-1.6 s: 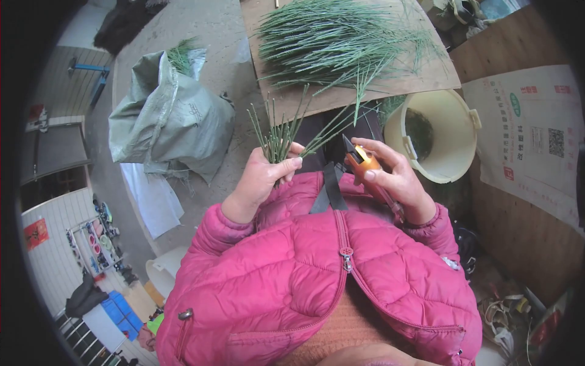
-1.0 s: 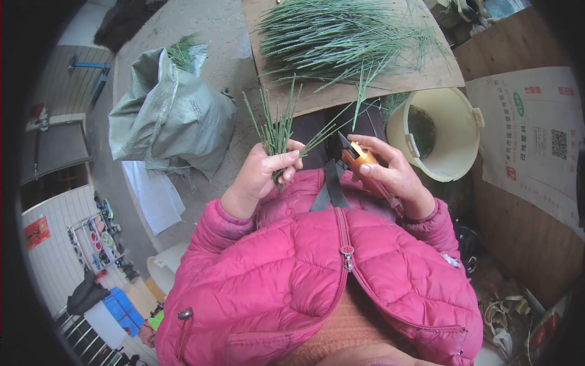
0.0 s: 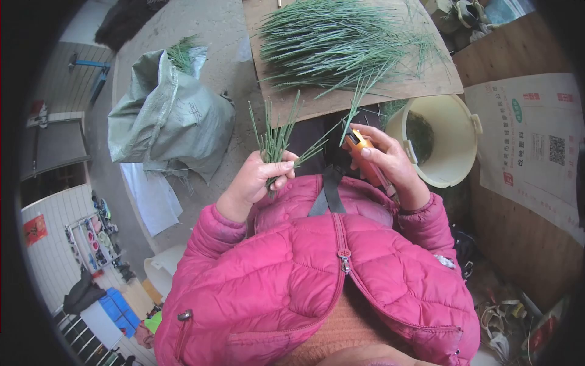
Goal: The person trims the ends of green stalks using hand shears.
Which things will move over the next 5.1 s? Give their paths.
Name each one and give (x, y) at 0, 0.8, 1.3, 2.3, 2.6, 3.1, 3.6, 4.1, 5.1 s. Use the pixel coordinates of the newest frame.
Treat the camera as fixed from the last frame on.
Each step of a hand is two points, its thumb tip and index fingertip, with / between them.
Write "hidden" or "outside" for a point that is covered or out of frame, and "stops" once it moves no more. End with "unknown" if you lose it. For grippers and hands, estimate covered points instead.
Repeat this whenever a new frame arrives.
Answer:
orange-handled shears: (363, 154) (360, 153) (365, 156) (363, 166) (372, 161) (386, 151) (390, 153) (362, 165) (383, 159)
thick bunch of green stalks: (273, 146) (282, 122) (313, 107) (288, 148) (288, 151) (302, 144) (333, 99) (288, 141) (286, 151)
left hand: (293, 164)/(296, 159) (307, 145)/(303, 138) (333, 132)/(323, 125) (310, 163)/(311, 155) (306, 167)/(306, 160) (311, 161)/(307, 136) (312, 97)/(322, 97) (310, 158)/(306, 146) (305, 170)/(297, 154)
right hand: (359, 150)/(352, 125) (352, 150)/(348, 136) (360, 154)/(355, 139) (361, 177)/(352, 143) (369, 171)/(362, 139) (389, 154)/(379, 127) (395, 151)/(385, 128) (362, 173)/(354, 141) (381, 165)/(376, 134)

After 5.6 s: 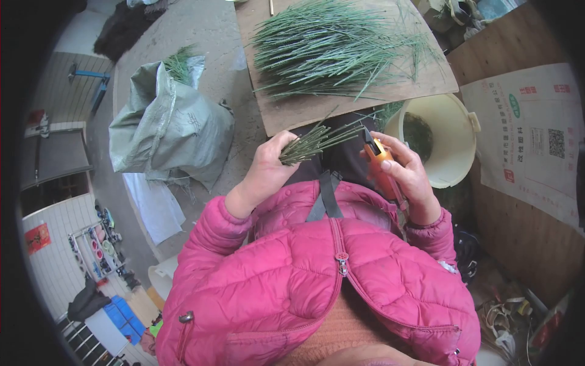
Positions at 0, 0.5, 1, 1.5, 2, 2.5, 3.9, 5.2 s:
orange-handled shears: (378, 158) (384, 158) (379, 153) (365, 162) (360, 171) (364, 170) (360, 168) (375, 164)
thick bunch of green stalks: (303, 147) (305, 156) (319, 108) (262, 146) (289, 147) (286, 152) (274, 149) (272, 159)
left hand: (299, 156)/(298, 152) (293, 157)/(303, 155) (300, 94)/(303, 103) (284, 156)/(280, 152) (310, 161)/(307, 159) (307, 168)/(303, 163) (296, 163)/(289, 158) (295, 176)/(288, 170)
right hand: (377, 162)/(372, 136) (383, 166)/(376, 134) (380, 152)/(373, 130) (364, 166)/(358, 139) (357, 180)/(350, 147) (361, 178)/(355, 148) (360, 176)/(351, 144) (374, 169)/(366, 139)

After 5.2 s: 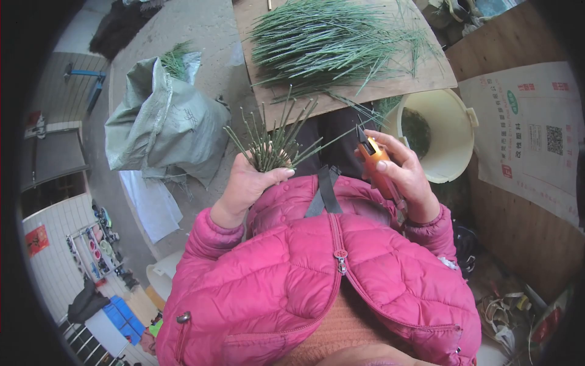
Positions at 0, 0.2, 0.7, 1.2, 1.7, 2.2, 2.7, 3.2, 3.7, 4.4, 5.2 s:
orange-handled shears: (375, 158) (374, 159) (358, 171) (370, 167) (368, 164) (362, 165) (358, 168) (358, 170) (367, 166) (380, 158) (374, 158)
thick bunch of green stalks: (271, 154) (272, 151) (262, 128) hidden hidden hidden hidden hidden hidden hidden hidden
thin bunch of green stalks: hidden hidden hidden hidden hidden (311, 99) (321, 137) (328, 149) (323, 149) (322, 146) (299, 120)
left hand: (294, 171)/(287, 165) (296, 171)/(284, 156) (260, 158)/(263, 134) (139, 122)/(123, 114) (294, 99)/(298, 102) (302, 105)/(296, 103) (298, 152)/(307, 142) (308, 160)/(321, 152) (305, 162)/(315, 155) (305, 155)/(315, 147) (291, 120)/(289, 122)
right hand: (375, 163)/(366, 134) (372, 164)/(365, 136) (362, 175)/(347, 144) (374, 164)/(363, 140) (374, 160)/(362, 141) (365, 162)/(354, 144) (357, 180)/(350, 146) (352, 180)/(348, 149) (365, 176)/(360, 142) (381, 162)/(375, 134) (376, 160)/(368, 136)

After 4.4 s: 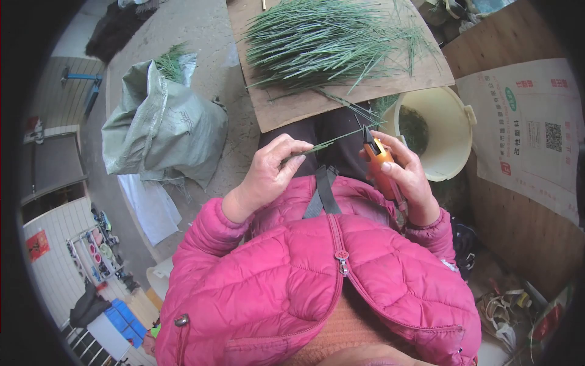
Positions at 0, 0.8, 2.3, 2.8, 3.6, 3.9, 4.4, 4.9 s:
orange-handled shears: (378, 158) (372, 158) (367, 171) (373, 164) (383, 154) (389, 150) (367, 165) (364, 168)
thin bunch of green stalks: (319, 147) (295, 120) (303, 146) (311, 153) (318, 129) (344, 102) (289, 148) (294, 149)
left hand: (302, 156)/(312, 148) (287, 121)/(286, 123) (313, 162)/(310, 155) (318, 167)/(317, 165) (320, 136)/(316, 124) (323, 99)/(325, 102) (312, 154)/(307, 158) (319, 160)/(311, 163)
right hand: (379, 163)/(372, 134) (374, 160)/(366, 136) (372, 172)/(361, 141) (379, 169)/(373, 139) (381, 160)/(374, 132) (393, 150)/(384, 127) (366, 177)/(359, 142) (361, 182)/(353, 149)

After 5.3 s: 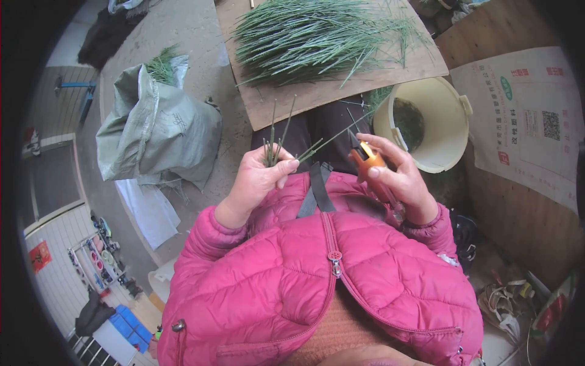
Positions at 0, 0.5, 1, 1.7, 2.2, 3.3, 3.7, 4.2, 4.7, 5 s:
orange-handled shears: (368, 160) (378, 150) (379, 150) (426, 107) (441, 132) (414, 122) (455, 154) (363, 162) (358, 164) (364, 160)
thin bunch of green stalks: (272, 153) (293, 137) (333, 78) (314, 104) (307, 123) (315, 135) (365, 128) (287, 147) (296, 150) (301, 154)
left hand: (299, 161)/(292, 166) (307, 145)/(295, 136) (311, 72)/(316, 74) (305, 93)/(310, 89) (324, 130)/(324, 126) (334, 140)/(333, 139) (379, 139)/(379, 131) (311, 160)/(307, 140) (321, 165)/(314, 143) (320, 168)/(315, 147)
right hand: (365, 170)/(359, 138) (379, 152)/(371, 127) (385, 148)/(375, 125) (433, 96)/(426, 91) (453, 115)/(437, 112) (408, 126)/(411, 128) (469, 154)/(449, 126) (363, 177)/(356, 138) (355, 178)/(349, 144) (362, 175)/(355, 140)

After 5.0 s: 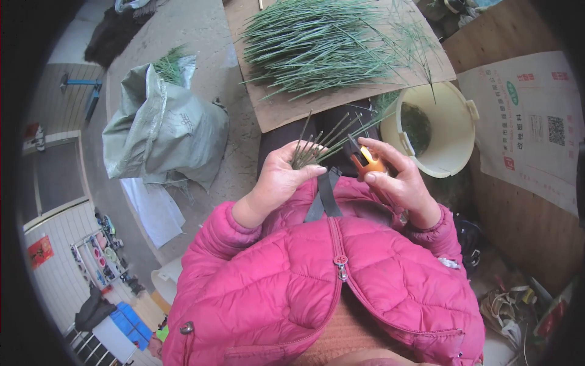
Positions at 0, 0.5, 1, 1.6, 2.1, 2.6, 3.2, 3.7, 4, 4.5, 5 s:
orange-handled shears: (368, 162) (388, 156) (391, 153) (374, 163) (383, 153) (368, 165) (382, 159) (390, 152) (391, 150) (372, 157) (361, 169)
thin bunch of green stalks: (306, 156) (300, 158) (331, 81) (275, 158) (297, 144) (299, 140) (292, 146) (300, 145) (330, 87) (278, 115) (262, 135)
left hand: (325, 169)/(320, 149) (318, 173)/(310, 157) (320, 68)/(316, 77) (286, 169)/(266, 166) (321, 158)/(325, 152) (325, 154)/(327, 148) (316, 157)/(317, 154) (318, 160)/(308, 139) (309, 79)/(316, 84) (271, 119)/(270, 118) (278, 140)/(267, 144)
right hand: (366, 177)/(360, 142) (387, 163)/(383, 134) (394, 155)/(386, 130) (379, 172)/(359, 137) (386, 167)/(375, 126) (365, 182)/(357, 142) (381, 172)/(373, 136) (392, 158)/(385, 129) (395, 154)/(386, 126) (375, 161)/(364, 136) (359, 179)/(349, 149)

